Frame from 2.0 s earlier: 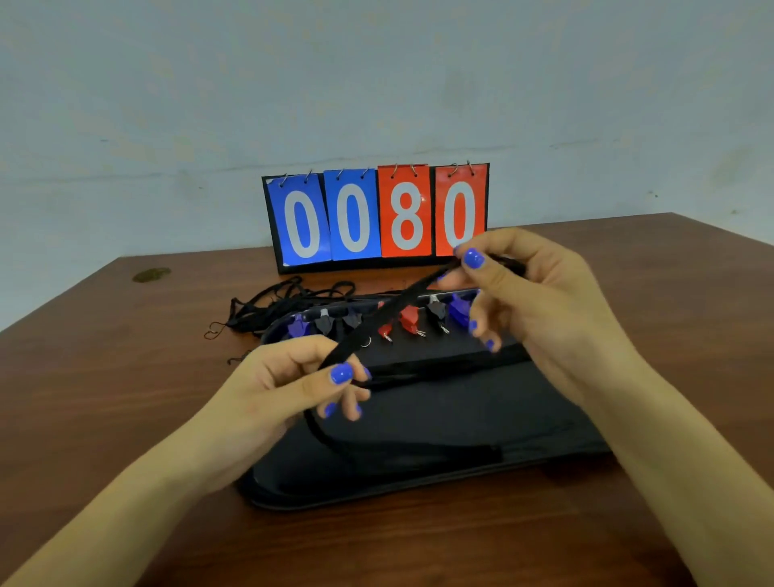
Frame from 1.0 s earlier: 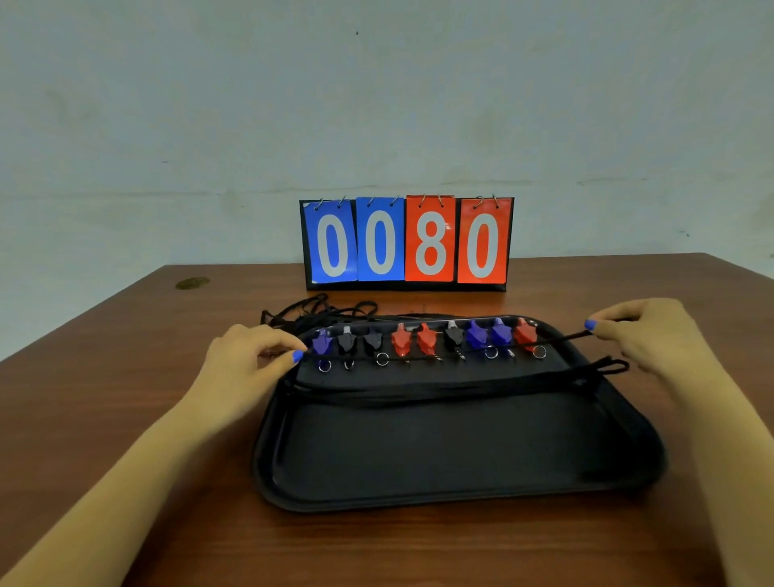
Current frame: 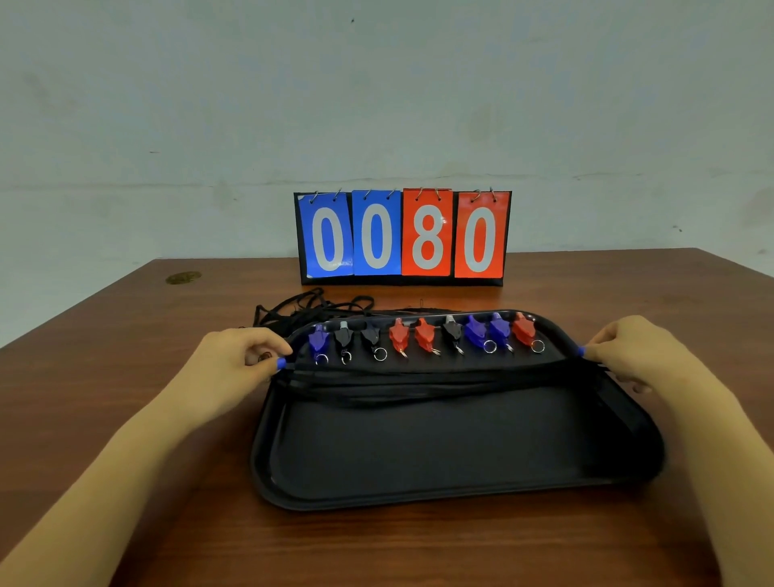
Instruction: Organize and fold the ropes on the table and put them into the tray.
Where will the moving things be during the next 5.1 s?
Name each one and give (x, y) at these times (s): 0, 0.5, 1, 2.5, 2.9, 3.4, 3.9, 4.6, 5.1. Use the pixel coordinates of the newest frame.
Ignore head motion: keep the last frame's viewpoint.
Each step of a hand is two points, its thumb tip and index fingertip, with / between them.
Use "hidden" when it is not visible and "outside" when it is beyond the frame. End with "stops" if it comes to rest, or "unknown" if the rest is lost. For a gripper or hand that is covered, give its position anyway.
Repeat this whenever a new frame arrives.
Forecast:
black lanyard rope: hidden hidden hidden hidden hidden (294, 317) (266, 308) (292, 300) (409, 423)
left hand: (279, 360)/(295, 355) (267, 355)/(285, 348) (290, 359)/(312, 360) (299, 379)/(301, 378) (230, 332)/(245, 318) (237, 335)/(246, 327) (132, 297)/(127, 285) (243, 280)/(250, 273) (372, 393)/(385, 387)
right hand: (580, 353)/(585, 364) (576, 349)/(587, 365) (577, 318)/(578, 327) (568, 378)/(572, 366) (474, 350)/(470, 316) (427, 376)/(413, 346) (425, 372)/(412, 338) (417, 367)/(412, 324) (369, 440)/(351, 420)

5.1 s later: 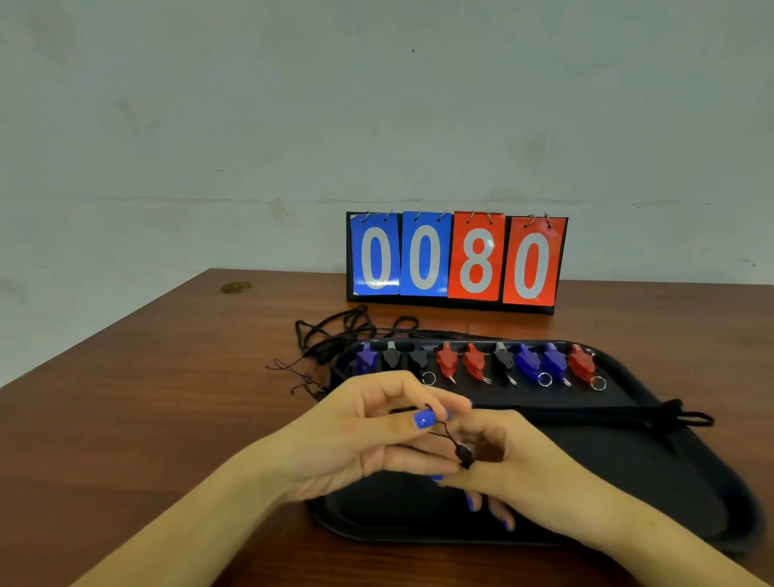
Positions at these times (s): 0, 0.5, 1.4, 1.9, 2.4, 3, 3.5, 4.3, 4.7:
black lanyard rope: (464, 456) (464, 413) (518, 364) (457, 354) (473, 398) (473, 395) (472, 399) hidden hidden
left hand: (436, 423)/(451, 419) (434, 438)/(443, 440) (402, 415)/(408, 421) (288, 314)/(303, 310) (314, 339)/(324, 343) (312, 358)/(321, 357) (281, 320)/(287, 310) (277, 369)/(276, 374) (264, 315)/(267, 316)
right hand: (426, 472)/(409, 449) (472, 392)/(457, 391) (609, 301)/(579, 302) (623, 333)/(617, 341) (632, 396)/(629, 382) (640, 380)/(636, 390) (629, 368)/(622, 372) (547, 363)/(529, 349) (541, 365)/(523, 344)

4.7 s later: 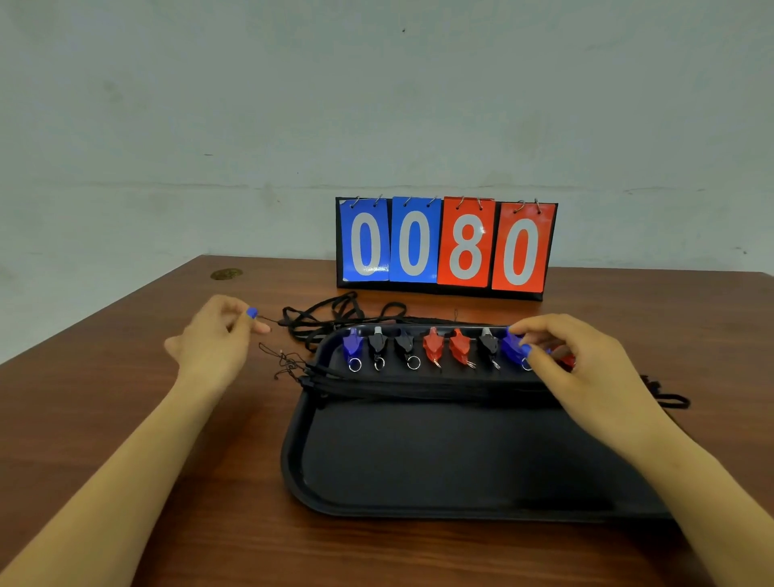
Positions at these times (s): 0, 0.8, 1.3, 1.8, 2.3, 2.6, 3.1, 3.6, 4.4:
black lanyard rope: (339, 323) (422, 325) (422, 329) (428, 329) (495, 335) (502, 321) (499, 306) (472, 357) (459, 373)
left hand: (248, 300)/(252, 301) (394, 372)/(420, 352) (412, 387)/(439, 368) (411, 391)/(439, 380) (395, 367)/(417, 361) (373, 353)/(398, 342) (315, 320)/(341, 313) (306, 332)/(321, 335) (282, 334)/(294, 311)
right hand: (522, 348)/(503, 328) (440, 394)/(424, 329) (427, 409)/(409, 386) (417, 410)/(411, 417) (505, 333)/(496, 324) (560, 309)/(553, 295) (604, 300)/(607, 287) (629, 367)/(636, 372) (599, 378)/(600, 379)

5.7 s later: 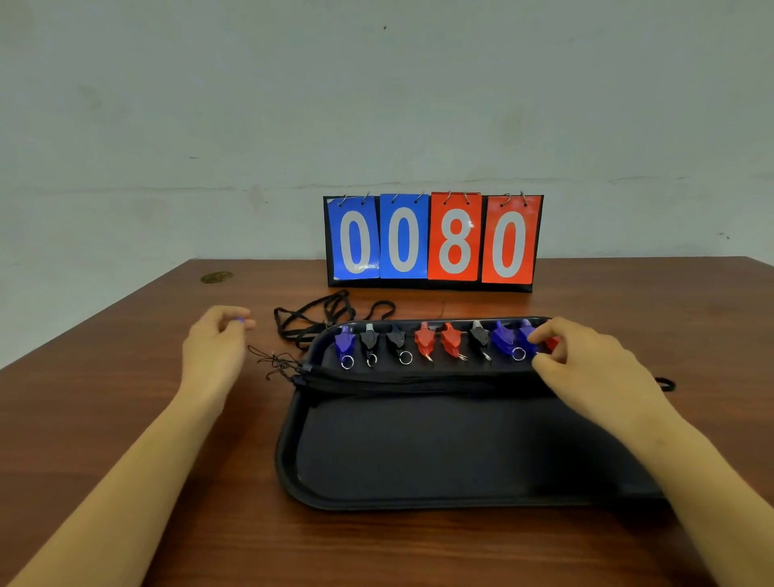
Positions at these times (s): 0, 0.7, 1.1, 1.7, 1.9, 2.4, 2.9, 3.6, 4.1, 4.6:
black lanyard rope: (312, 317) (314, 321) (277, 312) (230, 331) (225, 361) (251, 383) (227, 355) (238, 356) (236, 339) (275, 328)
black lanyard rope: (317, 315) (321, 314) (286, 317) (223, 361) (100, 368) stops
left hand: (234, 322)/(248, 306) (279, 346)/(282, 340) (220, 308)/(225, 307) (176, 294)/(175, 290) (171, 315)/(154, 293) (272, 357)/(262, 362) (192, 329)/(197, 306) (270, 367)/(279, 363) (247, 303)/(258, 306) (258, 299)/(242, 277)
right hand: (530, 354)/(525, 336) (511, 372)/(498, 355) (507, 368)/(495, 348) (505, 371)/(494, 345) (500, 371)/(491, 345) (497, 375)/(488, 348) (498, 382)/(491, 358) (494, 380)/(487, 359) (490, 375)/(478, 357) (347, 359)/(325, 315)

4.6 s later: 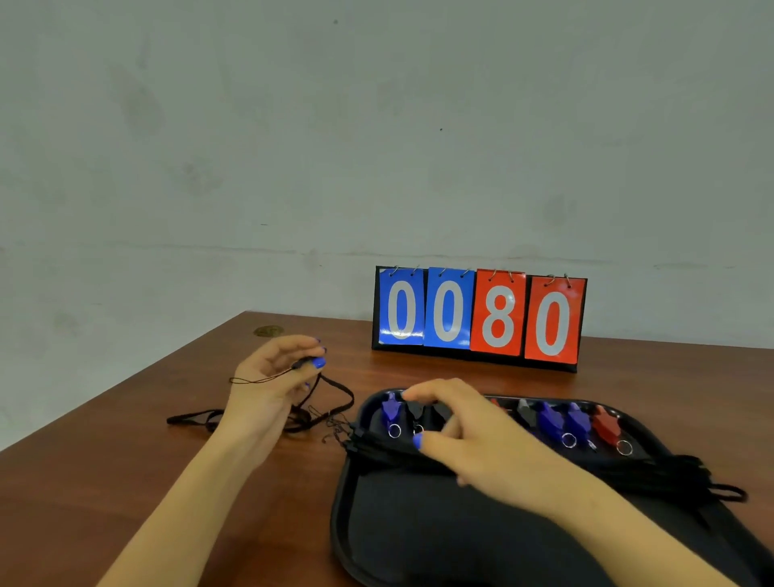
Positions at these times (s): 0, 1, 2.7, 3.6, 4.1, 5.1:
black lanyard rope: (339, 393) (386, 409) (355, 382) (384, 371) (358, 387) (398, 343)
left hand: (327, 365)/(316, 344) (383, 386)/(395, 372) (269, 330)/(274, 315) (306, 385)/(314, 384) (288, 375)/(295, 379) (258, 362)/(265, 358)
right hand: (407, 432)/(389, 386) (376, 436)/(377, 404) (381, 418)/(363, 418) (404, 413)/(373, 371) (388, 455)/(336, 395) (483, 344)/(452, 312)

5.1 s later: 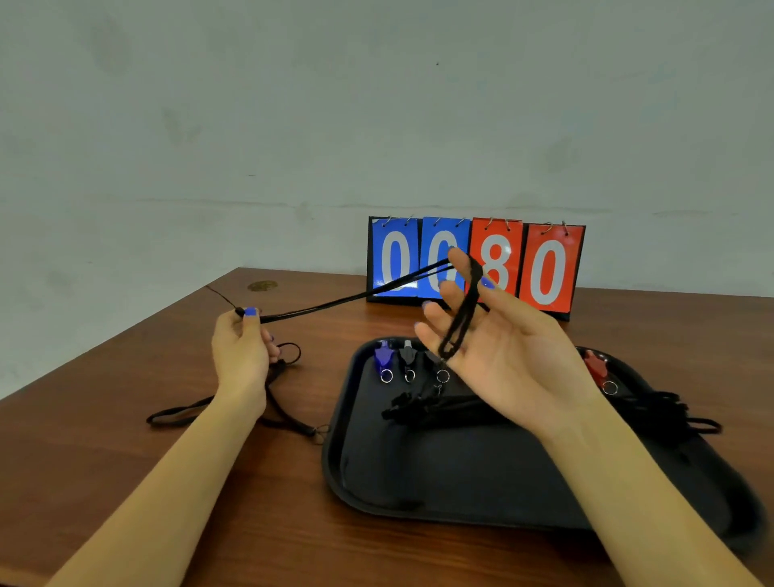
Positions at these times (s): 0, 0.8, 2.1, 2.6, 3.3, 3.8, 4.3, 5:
black lanyard rope: (387, 287) (447, 342) (509, 342) (522, 437) (532, 454) hidden hidden hidden
bundle of black lanyard ropes: (508, 411) (508, 411) (508, 411) (508, 411) (508, 411) (518, 430) (511, 416) (500, 406)
left hand: (249, 311)/(256, 307) (414, 352)/(440, 356) unknown
right hand: (471, 282)/(441, 251) (472, 284)/(448, 250) (656, 300)/(659, 348) (653, 386)/(679, 427) (657, 415)/(683, 436) (641, 456)/(600, 380) (637, 431)/(625, 425) (639, 416)/(616, 409)

